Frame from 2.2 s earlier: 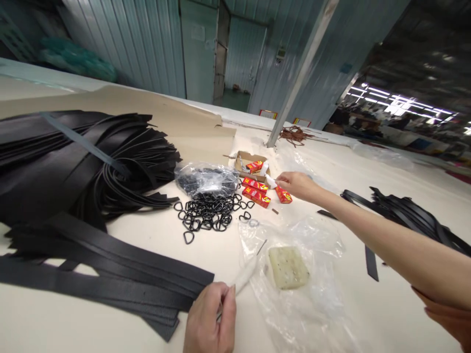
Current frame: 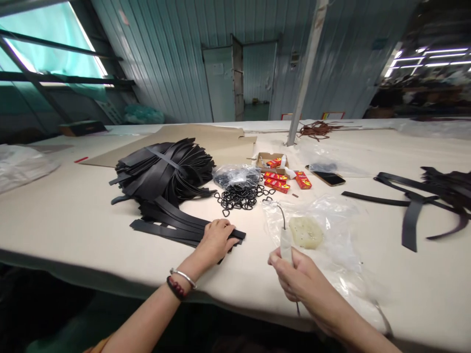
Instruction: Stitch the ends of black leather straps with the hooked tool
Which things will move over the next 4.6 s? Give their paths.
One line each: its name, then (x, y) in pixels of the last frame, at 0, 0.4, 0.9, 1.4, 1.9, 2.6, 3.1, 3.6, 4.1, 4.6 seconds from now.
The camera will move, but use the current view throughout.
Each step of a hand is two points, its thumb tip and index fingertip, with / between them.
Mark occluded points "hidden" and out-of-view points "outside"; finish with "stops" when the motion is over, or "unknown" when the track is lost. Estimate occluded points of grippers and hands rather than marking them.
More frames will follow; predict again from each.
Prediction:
white-handled hooked tool: (286, 249) (294, 253) (247, 195) (260, 190) (269, 221) (270, 294) (309, 294) (313, 336) outside (280, 350)
black leather strap: (202, 224) (200, 224) (207, 240) (217, 265) (243, 264) (259, 303) (275, 294) (272, 315) (252, 344) (252, 344)
black D-ring: hidden hidden hidden hidden (249, 231) (268, 280) (278, 296) (284, 316) hidden hidden
left hand: (236, 239)/(239, 232) (232, 222)/(229, 224) unknown
right hand: (269, 253)/(273, 264) (274, 254)/(282, 267) (246, 196)/(249, 195) (248, 194)/(249, 194) (247, 228)/(255, 233) (283, 292)/(272, 293) (292, 295)/(285, 285) (300, 329)/(290, 324) outside outside

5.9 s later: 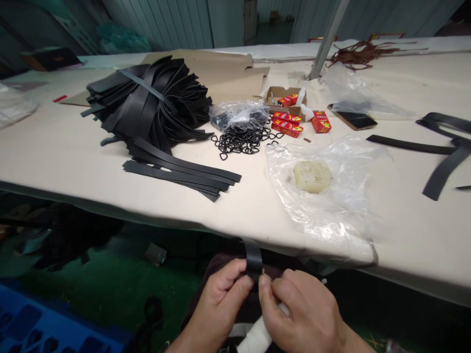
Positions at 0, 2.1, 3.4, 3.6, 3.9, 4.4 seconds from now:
white-handled hooked tool: (259, 335) (424, 194) (393, 199) (428, 217) (444, 223) (417, 221)
black leather strap: (252, 257) (275, 200) (290, 195) (299, 201) (306, 207) (296, 207)
left hand: (255, 275)/(267, 267) (283, 219)/(289, 213) (281, 224)/(316, 203) (285, 232)/(322, 214) (293, 240)/(330, 227) (298, 244)/(320, 241)
right hand: (268, 281)/(261, 291) (402, 186)/(363, 194) (416, 181)/(396, 191) (442, 200)/(401, 210) (450, 208)/(396, 218) (399, 202)/(365, 216)

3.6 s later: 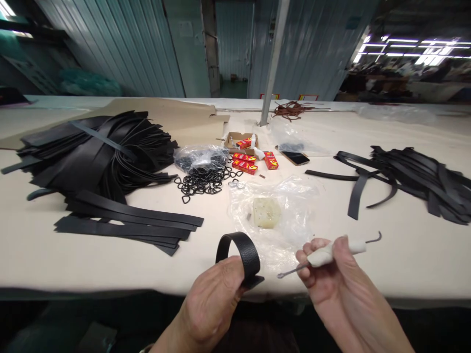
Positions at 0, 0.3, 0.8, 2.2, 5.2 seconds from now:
white-handled hooked tool: (333, 252) (332, 263) (320, 262) hidden (288, 208)
black leather strap: (244, 250) (249, 257) (245, 255) (236, 258) hidden
left hand: (236, 286)/(257, 266) (242, 296)/(263, 280) (249, 298)/(265, 291) (237, 288)/(245, 301) (188, 223)/(193, 219)
right hand: (336, 237)/(318, 247) (332, 249)/(308, 261) (306, 247)/(292, 260) unknown

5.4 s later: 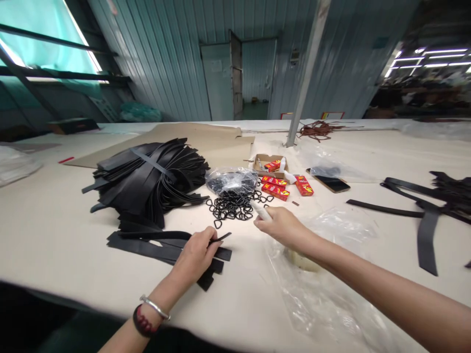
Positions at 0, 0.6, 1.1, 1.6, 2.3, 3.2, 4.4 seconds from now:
white-handled hooked tool: (263, 215) (241, 202) (249, 241) (236, 289) outside (248, 342) (252, 352)
black leather strap: (177, 236) (155, 242) (176, 284) (163, 307) (195, 347) (199, 330) (216, 342)
black D-ring: hidden hidden (235, 255) (231, 291) outside outside outside
left hand: (218, 242)/(218, 243) (196, 228)/(200, 240) (231, 263)/(233, 283) (237, 280)/(238, 305) (216, 312)/(232, 312) outside outside
right hand: (259, 224)/(262, 229) (238, 211)/(238, 214) (242, 261)/(238, 250) (252, 294)/(238, 282) outside (229, 349)/outside outside

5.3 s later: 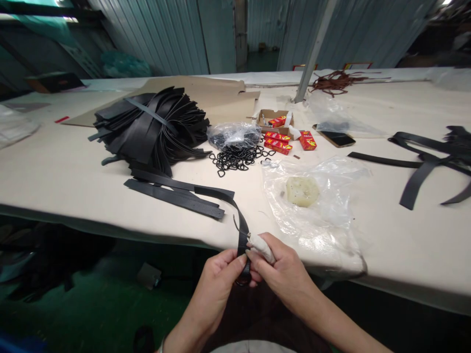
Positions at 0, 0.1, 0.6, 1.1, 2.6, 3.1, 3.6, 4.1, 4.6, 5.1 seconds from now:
white-handled hooked tool: (261, 248) (263, 248) (268, 244) (261, 261) (272, 268) (371, 196) (354, 196) (392, 208) (376, 201) (374, 236)
black leather strap: (241, 218) (242, 218) (242, 220) (243, 220) (248, 210) (248, 206) (248, 202) (256, 209) (253, 208) (264, 220)
right hand: (250, 250)/(252, 256) (250, 252)/(251, 255) (250, 248)/(250, 251) (257, 259)/(251, 259) (271, 261)/(266, 246) (355, 187)/(345, 188) (338, 190)/(333, 190) (374, 190)/(362, 201) (350, 190)/(344, 196) (362, 224)/(334, 231)

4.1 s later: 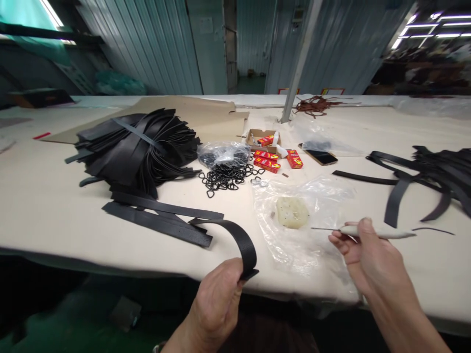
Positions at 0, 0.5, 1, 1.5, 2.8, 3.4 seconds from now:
white-handled hooked tool: (372, 232) (356, 227) (357, 274) (329, 273) (313, 270) (350, 280)
black leather strap: (241, 238) (237, 237) (249, 252) (252, 252) (254, 254) (243, 249)
left hand: (234, 281)/(249, 264) (237, 279)/(250, 263) (246, 301)/(265, 283) (250, 304)/(266, 288) (254, 299)/(263, 312) (248, 285)/(258, 293)
right hand: (353, 214)/(344, 223) (331, 216)/(327, 220) (344, 259)/(319, 268) (312, 261)/(299, 269) (291, 257)/(284, 270) (331, 264)/(313, 284)

